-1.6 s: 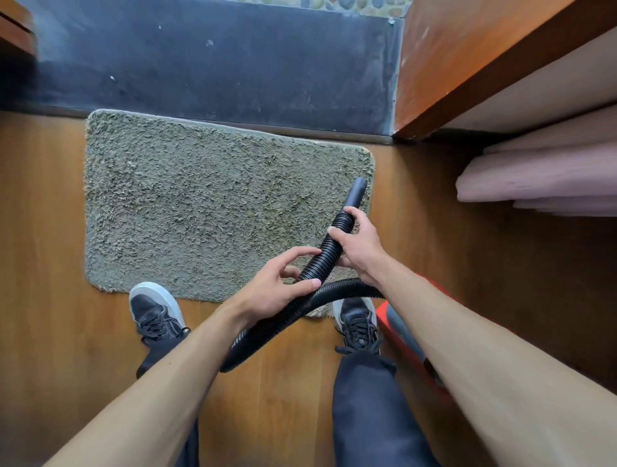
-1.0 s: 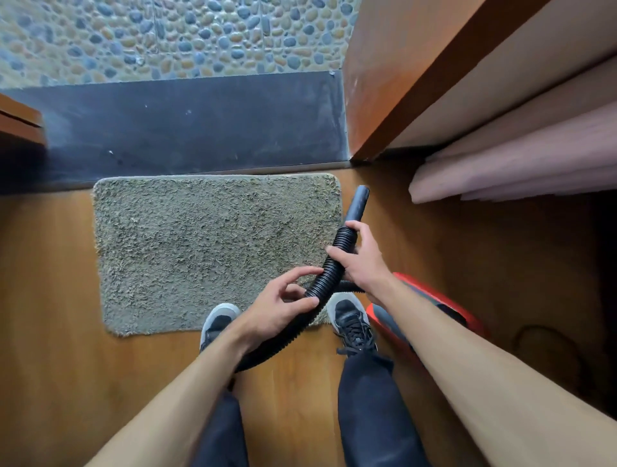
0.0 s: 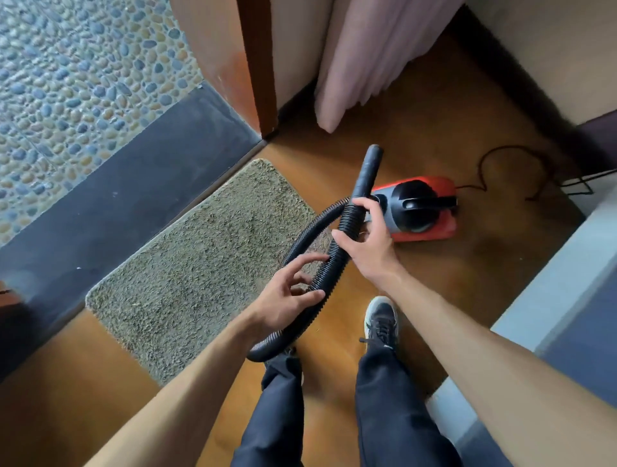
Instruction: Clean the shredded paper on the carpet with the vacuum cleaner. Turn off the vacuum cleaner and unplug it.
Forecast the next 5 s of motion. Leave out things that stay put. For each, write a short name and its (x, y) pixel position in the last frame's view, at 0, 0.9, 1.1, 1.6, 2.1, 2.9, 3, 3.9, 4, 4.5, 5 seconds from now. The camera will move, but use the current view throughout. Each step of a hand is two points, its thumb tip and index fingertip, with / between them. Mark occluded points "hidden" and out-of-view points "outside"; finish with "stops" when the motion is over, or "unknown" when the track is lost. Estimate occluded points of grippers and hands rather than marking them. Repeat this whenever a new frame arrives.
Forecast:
black ribbed vacuum hose: (321, 284) (481, 346) (487, 346) (455, 322) (452, 306) (431, 312) (429, 312) (433, 312) (434, 311) (430, 312) (431, 322)
left hand: (322, 294)/(329, 258) (507, 329)/(520, 297) (513, 331)/(538, 303) (484, 312)/(511, 292) (477, 295)/(497, 273) (464, 287)/(466, 270) (463, 287)/(466, 270) (459, 287)/(458, 270) (459, 286)/(459, 267) (458, 288)/(455, 269) (465, 298)/(461, 278)
right hand: (333, 233)/(350, 206) (528, 282)/(552, 273) (536, 288)/(557, 280) (506, 283)/(521, 276) (488, 266)/(501, 258) (461, 263)/(467, 256) (458, 264)/(463, 257) (447, 217)/(459, 198) (440, 222)/(454, 199) (440, 221)/(452, 199) (453, 272)/(455, 262)

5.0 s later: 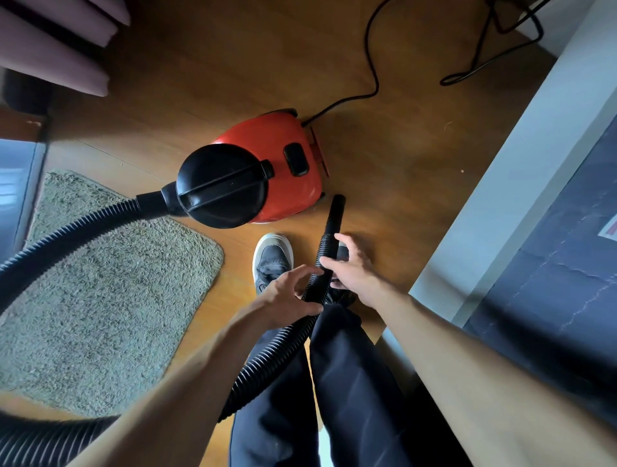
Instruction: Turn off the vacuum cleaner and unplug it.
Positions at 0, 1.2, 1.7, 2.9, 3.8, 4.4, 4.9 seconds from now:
black ribbed vacuum hose: (268, 361) (217, 380) (228, 357) (310, 214) stops
left hand: (321, 306)/(324, 270) (264, 356)/(285, 325) (271, 337)/(286, 305) unknown
right hand: (320, 259)/(333, 234) (319, 314)/(342, 289) (310, 301)/(335, 277) outside unknown

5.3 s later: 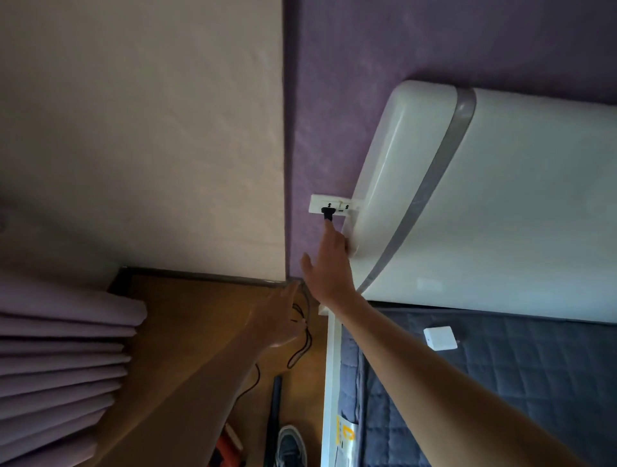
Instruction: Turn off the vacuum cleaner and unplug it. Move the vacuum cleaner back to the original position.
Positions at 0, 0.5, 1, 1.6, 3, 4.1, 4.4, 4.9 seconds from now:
black power plug with cord: (328, 212) (328, 213) (329, 213) (318, 256) outside outside outside outside
left hand: (306, 320)/(301, 285) (313, 293)/(323, 291) (305, 300)/(315, 306) (297, 345)/(303, 349) outside outside outside outside

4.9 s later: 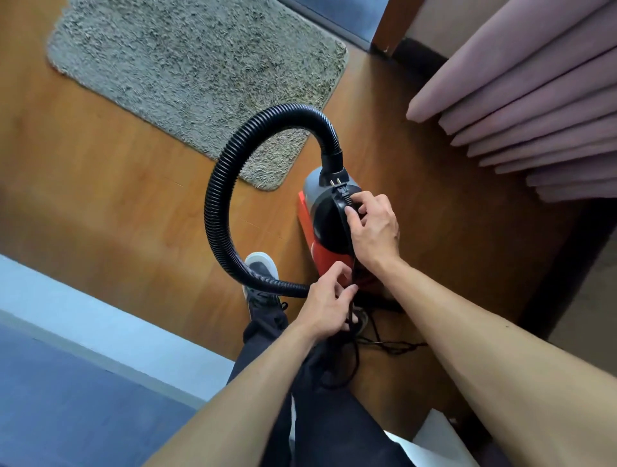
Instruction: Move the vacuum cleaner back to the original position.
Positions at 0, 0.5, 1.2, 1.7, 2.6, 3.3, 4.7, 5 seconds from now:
red and black vacuum cleaner: (330, 226) (330, 226) (330, 226) (343, 229) (330, 189) outside hidden hidden
black ribbed vacuum hose: (217, 212) (217, 212) (217, 212) (163, 187) hidden hidden hidden hidden
black power plug with cord: (342, 194) (338, 194) (336, 192) (336, 191) (304, 73) hidden hidden hidden
left hand: (354, 284)/(354, 279) (351, 276)/(351, 272) (257, 286)/(239, 286) (257, 275)/(249, 272) (157, 162)/(144, 174) unknown
right hand: (349, 204)/(350, 199) (347, 205)/(346, 195) (347, 216)/(348, 193) (338, 226)/(349, 210) (308, 127)/(320, 104) unknown

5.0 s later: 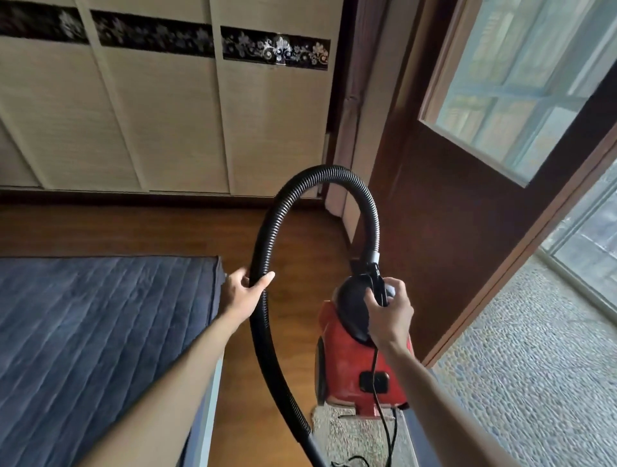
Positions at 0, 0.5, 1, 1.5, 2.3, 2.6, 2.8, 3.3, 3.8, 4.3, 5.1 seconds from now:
red and black vacuum cleaner: (361, 345) (328, 271) (335, 225) (338, 199) (315, 169) (310, 159) (308, 156) (306, 146) (300, 139) (289, 133) (290, 132)
black ribbed vacuum hose: (264, 246) (254, 201) (265, 181) (271, 161) (267, 145) (264, 138) (263, 136) (267, 126) (264, 123) (268, 123) (283, 123)
black power plug with cord: (374, 273) (342, 218) (341, 186) (340, 166) (321, 145) (316, 137) (313, 135) (309, 130) (303, 124) (300, 121) (305, 122)
left hand: (275, 273)/(263, 282) (258, 215)/(251, 225) (274, 188)/(267, 192) (281, 168)/(275, 171) (275, 141)/(267, 148) (270, 138)/(264, 140) (268, 135)/(263, 137) (273, 125)/(269, 126) (268, 121)/(266, 124) (266, 120)/(264, 123) (277, 119)/(276, 121)
right hand: (368, 289)/(379, 283) (338, 231)/(345, 226) (338, 196)/(343, 192) (338, 175)/(343, 171) (319, 152)/(323, 149) (314, 143)/(317, 140) (311, 141)/(315, 139) (308, 134)/(310, 133) (303, 128)/(305, 126) (298, 124)/(301, 124) (303, 125)/(306, 124)

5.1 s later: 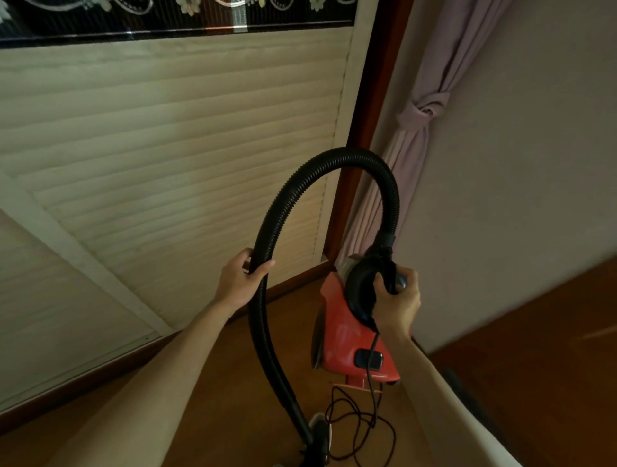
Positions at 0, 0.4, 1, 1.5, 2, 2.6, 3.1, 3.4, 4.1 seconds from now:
red and black vacuum cleaner: (357, 325) (386, 313) (394, 297) (362, 279) (333, 287) (340, 292) (347, 313) (349, 321) (350, 321)
black ribbed vacuum hose: (269, 229) (308, 218) (343, 202) (345, 195) (351, 211) (348, 246) (347, 264) (347, 269) (345, 274)
black power plug with cord: (387, 262) (412, 261) (420, 256) (401, 253) (378, 274) (372, 285) (373, 303) (374, 310) (374, 312)
left hand: (273, 259)/(265, 254) (311, 244)/(302, 243) (343, 222)/(337, 221) (339, 207)/(336, 210) (344, 221)/(342, 220) (334, 259)/(331, 259) (336, 277)/(333, 277) (338, 282)/(335, 281) (339, 284)/(337, 281)
right hand: (383, 276)/(393, 270) (405, 275)/(415, 269) (412, 267)/(421, 264) (390, 262)/(395, 263) (367, 279)/(370, 282) (360, 291)/(365, 287) (365, 306)/(370, 306) (365, 314)/(370, 316) (362, 315)/(368, 318)

